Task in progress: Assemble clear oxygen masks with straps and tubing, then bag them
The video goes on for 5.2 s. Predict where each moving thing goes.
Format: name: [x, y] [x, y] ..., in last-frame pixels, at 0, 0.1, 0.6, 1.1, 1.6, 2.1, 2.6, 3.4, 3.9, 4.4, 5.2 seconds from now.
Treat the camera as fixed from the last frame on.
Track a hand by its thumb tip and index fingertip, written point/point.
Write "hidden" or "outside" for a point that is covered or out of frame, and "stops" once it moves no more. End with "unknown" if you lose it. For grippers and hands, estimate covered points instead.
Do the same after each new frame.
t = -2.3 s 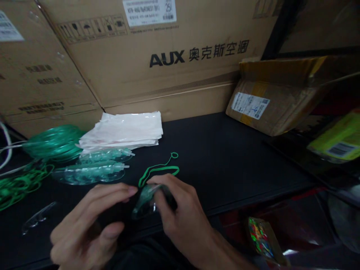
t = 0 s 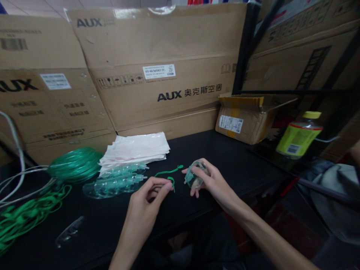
clear oxygen mask: [195, 175] [192, 176] [184, 179] [190, 190] [190, 194] [187, 200] [187, 207] [194, 198] [192, 207] [187, 202] [171, 187]
green elastic strap: [166, 175] [166, 174] [163, 175] [163, 176] [162, 177] [166, 179] [166, 177] [147, 199] [142, 182] [150, 171] [152, 171]
left hand: [171, 184]/[170, 186] [169, 184]/[166, 187] [170, 190]/[169, 185] [170, 190]/[171, 187] [173, 193]/[175, 193] [170, 191]/[175, 188] [168, 182]/[166, 186] [148, 198]/[142, 198] [170, 197]/[178, 196] [169, 196]/[175, 196] [159, 186]/[162, 189]
right hand: [189, 165]/[192, 169] [188, 167]/[190, 171] [181, 171]/[178, 176] [185, 174]/[178, 183] [184, 176]/[177, 189] [180, 184]/[174, 195] [179, 194]/[173, 204] [187, 175]/[180, 195] [182, 189]/[177, 206] [180, 184]/[175, 199] [173, 176]/[164, 179]

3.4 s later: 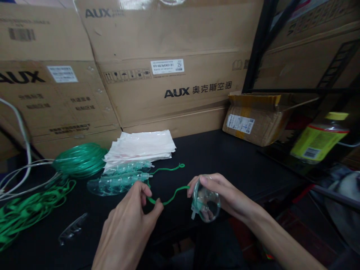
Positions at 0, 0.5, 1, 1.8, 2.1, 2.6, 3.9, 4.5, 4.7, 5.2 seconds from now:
clear oxygen mask: [205, 202] [203, 212] [198, 206] [180, 188] [179, 189] [177, 182] [177, 180] [179, 184] [179, 186] [176, 190]
green elastic strap: [152, 199] [149, 181] [157, 170] [158, 170] [158, 169] [159, 170] [158, 168] [167, 196] [167, 197] [169, 194]
left hand: [154, 198]/[148, 198] [178, 199]/[186, 199] [178, 198]/[183, 198] [167, 186]/[170, 190] [165, 186]/[169, 191] [166, 185]/[169, 187] [174, 194]/[173, 187] [176, 199]/[175, 186] [175, 199]/[175, 187] [172, 200]/[172, 188]
right hand: [199, 177]/[190, 198] [194, 192]/[186, 209] [190, 186]/[184, 201] [182, 177]/[172, 179] [182, 180]/[171, 180] [180, 195]/[172, 177] [181, 191]/[174, 191] [182, 189]/[176, 195] [183, 188]/[177, 194] [199, 176]/[194, 183]

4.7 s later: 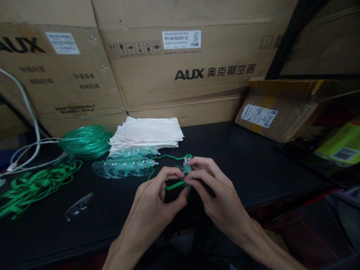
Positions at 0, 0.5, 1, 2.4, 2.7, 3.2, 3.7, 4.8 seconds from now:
clear oxygen mask: [187, 176] [183, 180] [188, 178] [198, 168] [190, 174] [187, 180] stops
green elastic strap: [174, 186] [176, 183] [176, 188] [175, 185] [171, 188] [169, 194] [171, 196] [174, 192]
left hand: [182, 188]/[183, 177] [178, 189]/[179, 177] [185, 189]/[181, 181] [184, 153]/[177, 155] [174, 163]/[168, 162] [172, 168]/[168, 167] [171, 173]/[170, 168] [174, 172]/[172, 169]
right hand: [192, 179]/[185, 184] [209, 168]/[205, 174] [193, 178]/[189, 166] [202, 180]/[201, 164] [196, 192]/[197, 170] [192, 199]/[195, 176] [192, 200]/[193, 175] [188, 193]/[191, 177]

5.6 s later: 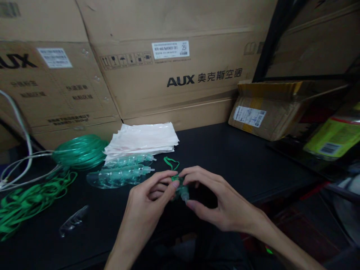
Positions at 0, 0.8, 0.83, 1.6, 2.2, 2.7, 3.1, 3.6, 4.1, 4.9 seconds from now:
clear oxygen mask: [181, 190] [184, 194] [184, 194] [193, 187] [194, 181] [192, 189] [190, 197] [191, 197] [195, 187] [181, 202]
green elastic strap: [172, 165] [179, 169] [179, 169] [176, 178] [176, 184] [170, 182] [171, 190] [172, 191] [174, 176] [184, 174]
left hand: [177, 183]/[176, 176] [175, 182]/[182, 176] [175, 182]/[182, 176] [172, 181]/[176, 180] [182, 189]/[175, 187] [168, 184]/[169, 183] [179, 190]/[186, 181] [179, 191]/[183, 191] [167, 183]/[167, 184] [182, 198]/[185, 189]
right hand: [187, 203]/[180, 190] [188, 183]/[185, 186] [188, 184]/[185, 187] [196, 176]/[195, 181] [201, 172]/[201, 177] [195, 181]/[197, 186] [192, 189]/[193, 194] [193, 188]/[194, 195] [200, 181]/[201, 185] [188, 197]/[188, 203]

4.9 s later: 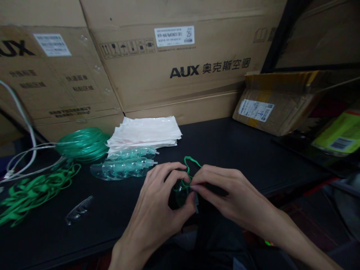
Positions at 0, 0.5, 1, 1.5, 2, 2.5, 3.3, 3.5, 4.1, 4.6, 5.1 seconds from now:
clear oxygen mask: [185, 194] [180, 192] [178, 189] [183, 192] [186, 192] [188, 193] [182, 191] [184, 190] [188, 171] [190, 167] [189, 182]
green elastic strap: [188, 167] [185, 177] [182, 173] [181, 173] [171, 175] [171, 170] [182, 179] [178, 173] [173, 172] [173, 167] [175, 178]
left hand: [185, 190]/[190, 182] [177, 184]/[182, 178] [175, 185]/[185, 169] [179, 181]/[181, 182] [169, 180]/[169, 174] [176, 185]/[192, 175] [183, 188]/[185, 180] [187, 184]/[186, 180] [165, 171]/[166, 180] [175, 175]/[181, 167] [171, 171]/[171, 178]
right hand: [193, 189]/[193, 195] [204, 185]/[209, 194] [191, 183]/[192, 189] [194, 180]/[193, 185] [196, 180]/[199, 187] [194, 178]/[195, 183] [206, 175]/[209, 181] [195, 183]/[191, 173] [187, 186]/[179, 164] [192, 180]/[184, 161] [179, 201]/[178, 175]

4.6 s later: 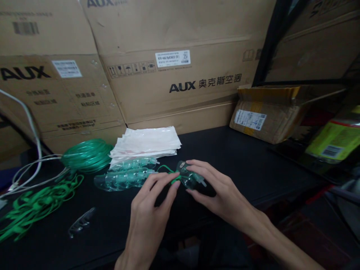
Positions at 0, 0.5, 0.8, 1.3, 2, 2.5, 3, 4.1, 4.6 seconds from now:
clear oxygen mask: [189, 176] [189, 191] [207, 174] [203, 174] [213, 166] [215, 167] [215, 167] [270, 139] [249, 141]
green elastic strap: [173, 177] [176, 188] [190, 191] [189, 187] [194, 188] [199, 190] [202, 190] [239, 151] [237, 169]
coil of green tubing: hidden hidden hidden hidden hidden [91, 151] [74, 143] [197, 187] [202, 191]
left hand: [175, 185]/[181, 177] [171, 181]/[171, 188] [166, 181]/[167, 189] [182, 194]/[188, 192] [86, 139]/[87, 144] [98, 145]/[94, 140] [80, 132]/[73, 129] [214, 209]/[216, 197] [185, 217]/[199, 201]
right hand: [192, 189]/[183, 171] [179, 210]/[178, 185] [200, 177]/[196, 169] [205, 158]/[196, 167] [216, 148]/[204, 161] [216, 149]/[206, 162] [217, 148]/[207, 161] [282, 129]/[275, 129] [256, 128]/[244, 136]

